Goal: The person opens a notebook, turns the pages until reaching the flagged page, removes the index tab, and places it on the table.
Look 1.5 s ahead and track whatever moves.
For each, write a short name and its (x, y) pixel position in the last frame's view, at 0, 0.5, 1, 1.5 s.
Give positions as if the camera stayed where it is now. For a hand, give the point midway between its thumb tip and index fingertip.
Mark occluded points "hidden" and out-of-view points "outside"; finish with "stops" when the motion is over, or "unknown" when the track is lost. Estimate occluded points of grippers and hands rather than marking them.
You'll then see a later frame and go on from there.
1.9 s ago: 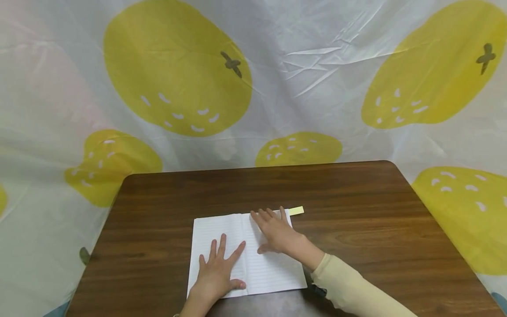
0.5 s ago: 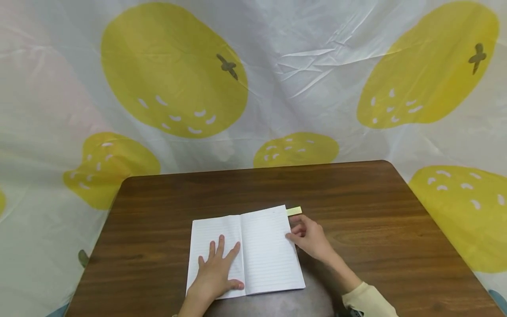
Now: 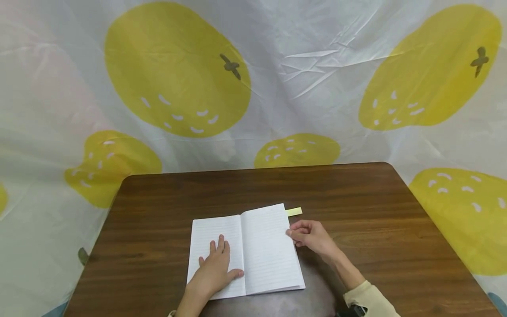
left hand: (240, 251) (244, 238) (244, 242) (243, 246)
right hand: (289, 228) (275, 232) (261, 239) (252, 241)

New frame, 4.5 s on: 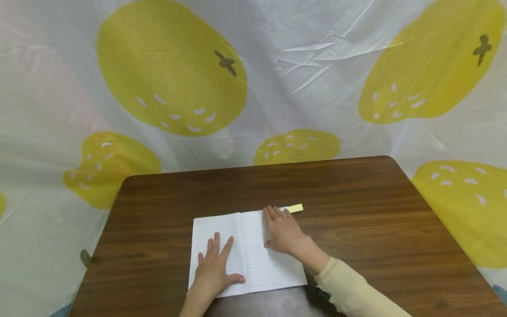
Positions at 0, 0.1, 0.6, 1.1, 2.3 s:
right hand: (267, 223) (270, 223) (278, 220) (288, 220) unknown

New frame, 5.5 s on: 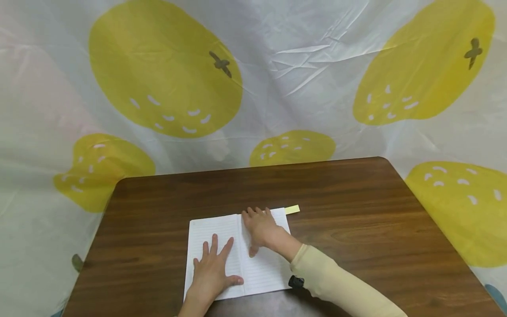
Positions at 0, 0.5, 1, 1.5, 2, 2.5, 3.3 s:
right hand: (250, 229) (254, 229) (261, 227) (276, 221) (287, 225) (285, 229) unknown

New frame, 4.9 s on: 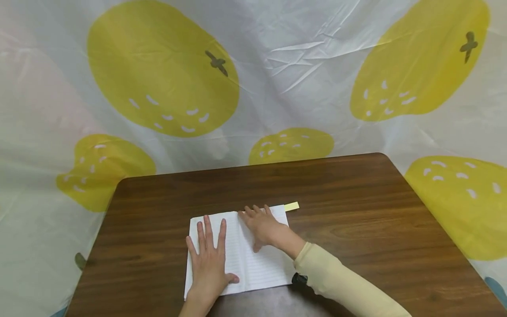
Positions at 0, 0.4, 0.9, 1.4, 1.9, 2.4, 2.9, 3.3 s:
left hand: (236, 245) (239, 248) (239, 251) (239, 251) (238, 251) (237, 252) (234, 230) unknown
right hand: (251, 228) (255, 227) (265, 225) (280, 218) (287, 226) (287, 224) (267, 226) unknown

